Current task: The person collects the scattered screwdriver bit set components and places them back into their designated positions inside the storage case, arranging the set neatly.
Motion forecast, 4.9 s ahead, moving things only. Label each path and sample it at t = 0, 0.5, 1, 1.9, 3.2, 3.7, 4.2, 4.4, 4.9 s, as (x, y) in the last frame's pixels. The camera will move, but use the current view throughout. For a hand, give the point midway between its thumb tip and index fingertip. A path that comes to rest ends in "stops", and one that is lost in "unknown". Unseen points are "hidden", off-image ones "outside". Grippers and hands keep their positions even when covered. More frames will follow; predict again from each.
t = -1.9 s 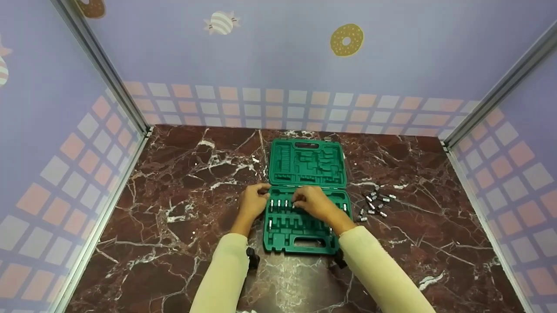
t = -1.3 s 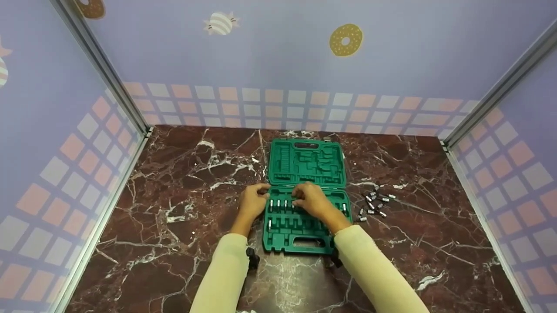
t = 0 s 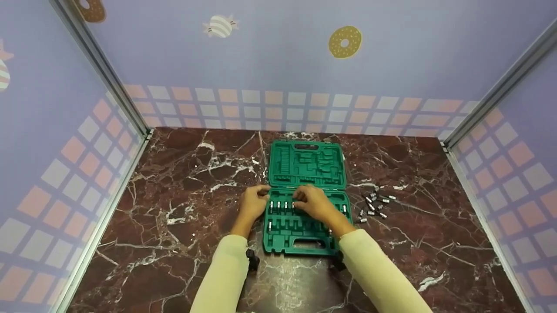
silver and black bit socket: (362, 221) (362, 221) hidden hidden (363, 222) (363, 221) (363, 218) (360, 215) (352, 211)
right hand: (290, 198) (296, 196) (317, 197) (353, 210) (358, 218) (358, 218) (359, 214) (357, 212) (347, 208)

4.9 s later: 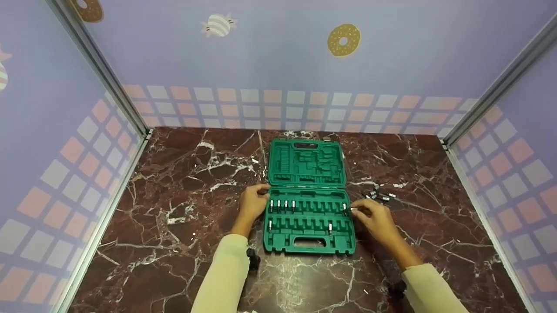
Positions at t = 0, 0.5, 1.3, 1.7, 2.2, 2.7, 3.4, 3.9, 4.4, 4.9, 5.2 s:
silver and black bit socket: (352, 210) (338, 205) (312, 202) (306, 204) (301, 205) stops
right hand: (347, 206) (332, 202) (307, 198) (301, 199) (297, 199) (295, 199) (296, 196) (296, 196) (299, 194) (315, 194) (329, 194)

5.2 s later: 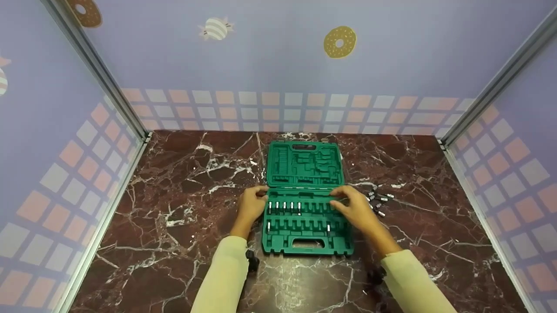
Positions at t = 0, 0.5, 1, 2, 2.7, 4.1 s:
silver and black bit socket: (380, 213) hidden hidden (380, 213) (381, 212) (363, 208)
right hand: (327, 195) (352, 195) (371, 198) (376, 209) (378, 210) (357, 203)

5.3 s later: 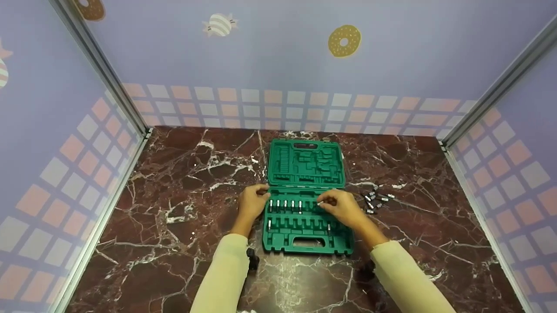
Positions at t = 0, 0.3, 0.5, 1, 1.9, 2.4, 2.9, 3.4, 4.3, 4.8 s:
silver and black bit socket: (319, 203) (315, 203) (311, 203) (308, 205) stops
right hand: (315, 200) (309, 199) (307, 199) (303, 200) (302, 197) (302, 196) (301, 196) (301, 197) (309, 196) (332, 194)

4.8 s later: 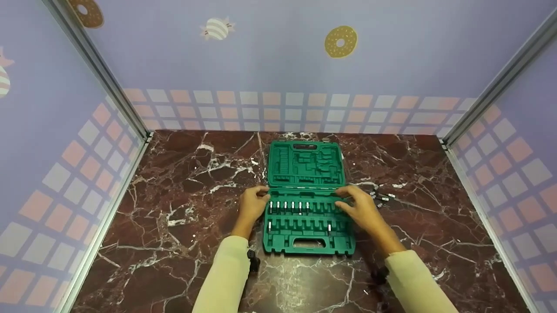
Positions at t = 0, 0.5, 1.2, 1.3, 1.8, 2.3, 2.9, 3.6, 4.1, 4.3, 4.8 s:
silver and black bit socket: (371, 211) (371, 211) (371, 211) (371, 211) (371, 212) (371, 211) (361, 207) (340, 206) (327, 205) (322, 204) (315, 205)
right hand: (332, 195) (357, 199) (364, 208) (364, 209) (364, 209) (365, 208) (355, 202) (336, 201) (321, 201) (316, 200) (309, 201)

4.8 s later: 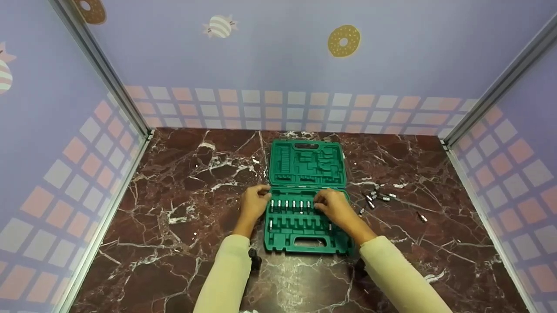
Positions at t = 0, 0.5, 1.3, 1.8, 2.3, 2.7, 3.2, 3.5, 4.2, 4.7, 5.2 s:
silver and black bit socket: (422, 217) (422, 217) (422, 217) (422, 217) (422, 217) (422, 217) (422, 217) (422, 217) (422, 217) (436, 202) (435, 204)
right hand: (310, 200) (312, 199) (313, 197) (313, 198) (326, 194) (346, 193) (372, 195) (388, 194) (417, 197) (426, 197) (426, 202)

